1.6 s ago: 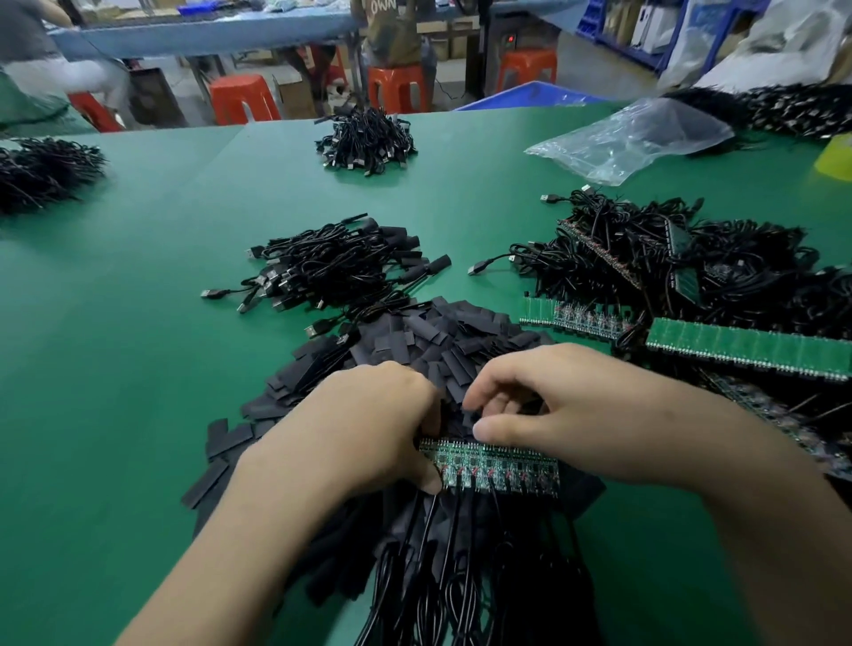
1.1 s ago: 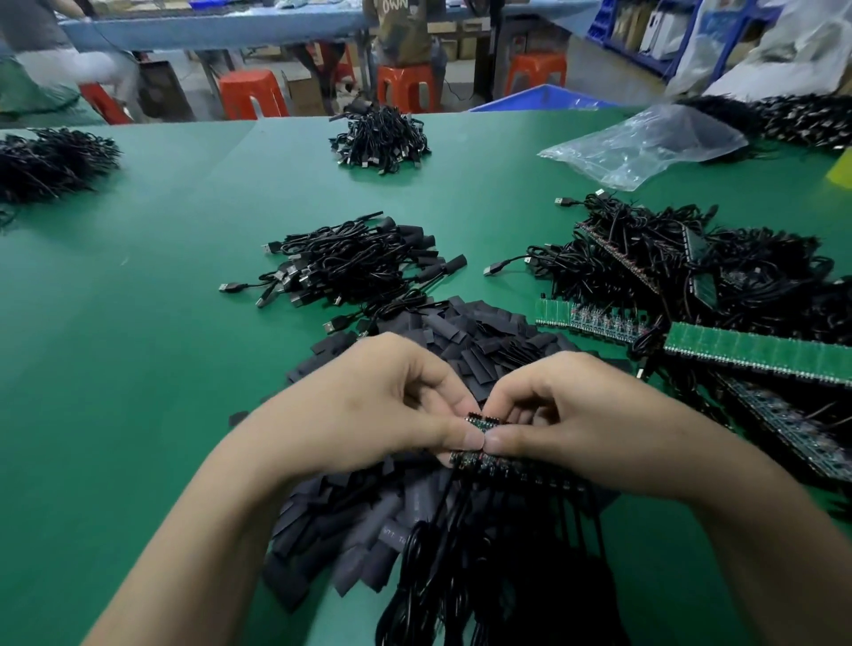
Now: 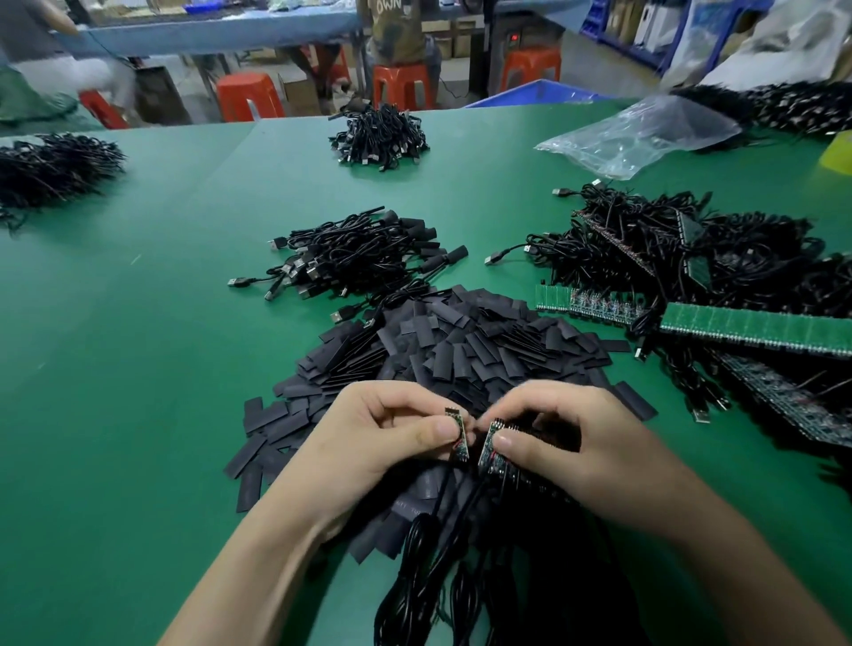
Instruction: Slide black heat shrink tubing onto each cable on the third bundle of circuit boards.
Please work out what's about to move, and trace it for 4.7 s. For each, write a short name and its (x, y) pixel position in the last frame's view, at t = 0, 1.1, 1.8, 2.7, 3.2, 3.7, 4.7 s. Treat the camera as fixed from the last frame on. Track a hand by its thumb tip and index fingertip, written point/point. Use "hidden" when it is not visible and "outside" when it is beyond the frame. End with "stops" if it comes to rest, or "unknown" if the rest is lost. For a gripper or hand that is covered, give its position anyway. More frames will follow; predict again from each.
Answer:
green circuit board strip with black cables: (522, 472) (506, 460) stops
black USB cable with small circuit board: (458, 437) (582, 340) (522, 378) (493, 419) (487, 422) (487, 444) (489, 422)
black heat shrink sleeve: hidden (440, 370) (474, 428) (451, 412) (450, 415) (464, 444) (466, 422)
left hand: (470, 435)/(465, 419) (435, 379)/(437, 357) (485, 439)/(478, 408) (457, 418)/(456, 392) (458, 425)/(457, 395) (476, 446)/(482, 421) (468, 429)/(467, 404)
right hand: (495, 440)/(486, 437) (583, 335)/(574, 383) (503, 385)/(501, 436) (497, 414)/(546, 456) (487, 424)/(531, 459) (484, 436)/(520, 469) (496, 424)/(502, 447)

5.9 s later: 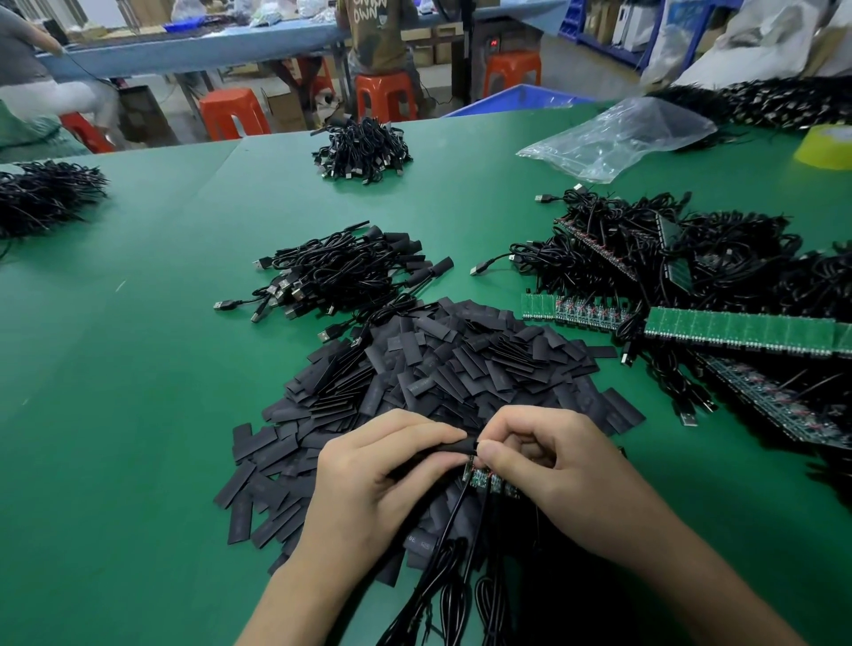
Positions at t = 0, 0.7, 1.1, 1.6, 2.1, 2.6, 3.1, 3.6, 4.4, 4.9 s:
black USB cable with small circuit board: (474, 446) (475, 447) (474, 447) (474, 445) (477, 427) (474, 426) (470, 426) (467, 429) (465, 433) (470, 428)
black heat shrink sleeve: (455, 446) (455, 447) (454, 447) (454, 444) (454, 413) stops
left hand: (459, 451)/(460, 433) (460, 453)/(461, 434) (460, 456)/(461, 432) (467, 455)/(465, 427) (433, 422)/(435, 402) (452, 429)/(441, 390) (453, 424)/(443, 404) (453, 431)/(453, 427) (436, 412)/(437, 398) (429, 410)/(435, 389)
right hand: (478, 449)/(484, 474) (478, 449)/(484, 470) (478, 450)/(484, 473) (477, 448)/(483, 473) (482, 432)/(483, 454) (478, 429)/(482, 454) (473, 430)/(471, 453) (471, 437)/(476, 458) (472, 436)/(475, 455) (473, 428)/(479, 453)

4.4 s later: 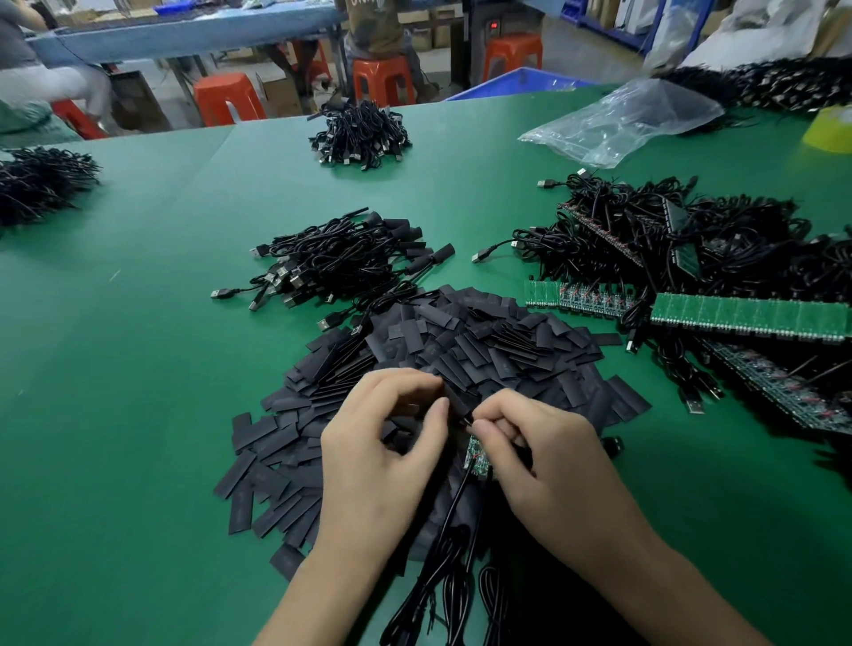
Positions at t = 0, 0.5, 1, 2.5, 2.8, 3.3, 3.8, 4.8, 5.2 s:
green circuit board strip with black cables: (479, 459) (479, 459) (479, 459) (479, 459) (479, 459) (535, 472) (508, 474) (503, 471) (507, 486)
black USB cable with small circuit board: (469, 421) (474, 416) (477, 409) (366, 211) (364, 223) hidden hidden hidden hidden
black heat shrink sleeve: (455, 402) (455, 398) (454, 389) (401, 194) hidden hidden hidden hidden hidden
black USB cable with small circuit board: hidden hidden hidden hidden hidden (479, 463) (471, 448) (455, 434) (559, 349)
left hand: (438, 400)/(440, 386) (432, 398)/(438, 377) (432, 398)/(429, 364) (350, 222)/(352, 211) (367, 243)/(351, 220) (522, 503)/(502, 413) (485, 463)/(477, 440) (450, 421)/(454, 429) (436, 378)/(426, 360)
right hand: (476, 424)/(479, 443) (477, 416)/(484, 441) (482, 411)/(478, 437) (570, 353)/(537, 352) (561, 349)/(542, 359) (529, 366)/(526, 388) (478, 445)/(488, 465) (443, 467)/(435, 472) (557, 359)/(573, 416)

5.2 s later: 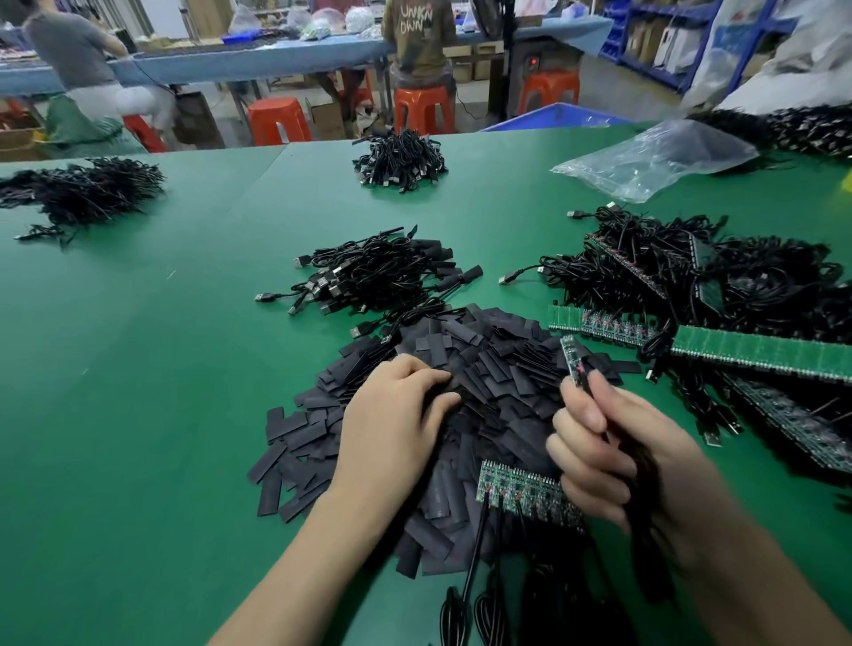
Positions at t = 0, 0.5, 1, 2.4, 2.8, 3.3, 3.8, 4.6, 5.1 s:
black USB cable with small circuit board: (576, 365) (521, 398) (509, 402) (506, 447) (510, 455) (507, 458) (513, 452) (508, 441) (503, 441)
black heat shrink sleeve: hidden (477, 406) (485, 433) (466, 440) (474, 448) (481, 454) (486, 450) (483, 441) (480, 440)
left hand: (458, 389)/(450, 371) (456, 406)/(469, 403) (487, 443)/(488, 404) (459, 438)/(473, 416) (468, 446)/(484, 421) (486, 455)/(494, 429) (488, 452)/(492, 432) (486, 444)/(487, 424) (482, 442)/(484, 422)
right hand: (574, 374)/(586, 429) (533, 395)/(517, 446) (511, 412)/(514, 458) (513, 445)/(557, 491) (516, 449)/(565, 492) (504, 451)/(549, 497) (514, 446)/(556, 493) (507, 439)/(518, 484) (504, 443)/(509, 466)

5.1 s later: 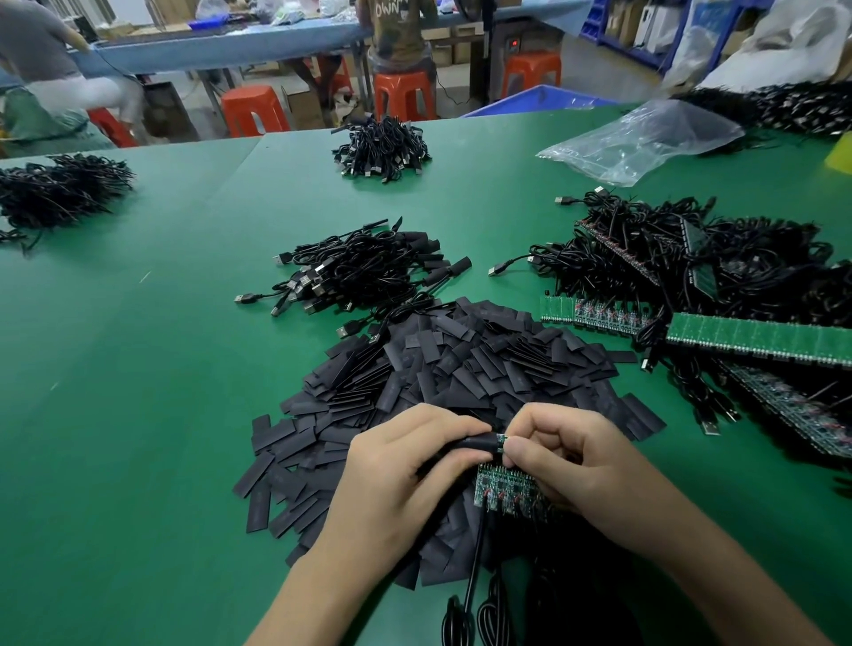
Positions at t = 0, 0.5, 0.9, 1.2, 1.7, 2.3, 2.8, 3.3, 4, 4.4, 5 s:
black USB cable with small circuit board: (501, 444) (496, 446) (496, 430) (497, 442) (497, 447) (495, 448) (495, 431) (495, 430) (490, 429) (487, 435) (476, 447)
black heat shrink sleeve: (477, 444) (475, 446) (470, 433) (477, 442) (478, 446) (478, 448) (467, 422) (475, 412) (473, 410) (472, 417) (465, 427)
left hand: (479, 445)/(480, 424) (482, 449)/(483, 426) (474, 439)/(473, 416) (480, 447)/(480, 423) (484, 449)/(485, 431) (485, 452)/(486, 430) (477, 434)/(464, 395) (464, 419)/(455, 390) (486, 434)/(459, 385) (476, 441)/(461, 396) (468, 448)/(465, 410)
right hand: (502, 446)/(508, 470) (498, 444)/(499, 468) (509, 432)/(506, 448) (501, 440)/(501, 459) (498, 446)/(501, 462) (496, 448)/(502, 469) (503, 431)/(504, 454) (500, 432)/(502, 458) (498, 435)/(500, 452) (491, 445)/(504, 464) (485, 452)/(494, 469)

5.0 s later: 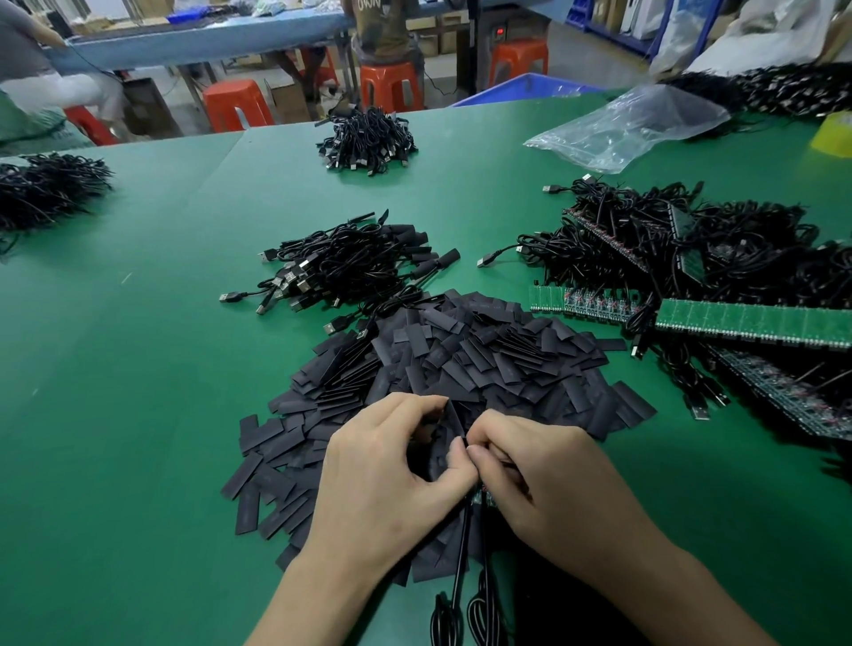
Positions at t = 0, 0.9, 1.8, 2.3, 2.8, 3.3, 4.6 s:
black USB cable with small circuit board: (465, 441) (476, 427) (495, 412) (588, 376) (366, 220) stops
black heat shrink sleeve: (453, 421) (457, 409) (470, 402) (604, 303) (417, 182) (399, 213) (399, 213)
left hand: (458, 442)/(454, 403) (445, 410)/(439, 394) (443, 407)/(437, 373) (582, 463)/(566, 401) (357, 238)/(353, 231) (435, 323)/(435, 319) (472, 479)/(469, 479)
right hand: (474, 446)/(484, 462) (484, 425)/(486, 444) (501, 408)/(490, 433) (593, 345)/(584, 342) (555, 364)/(541, 354) (548, 363)/(549, 363) (470, 468)/(480, 482)

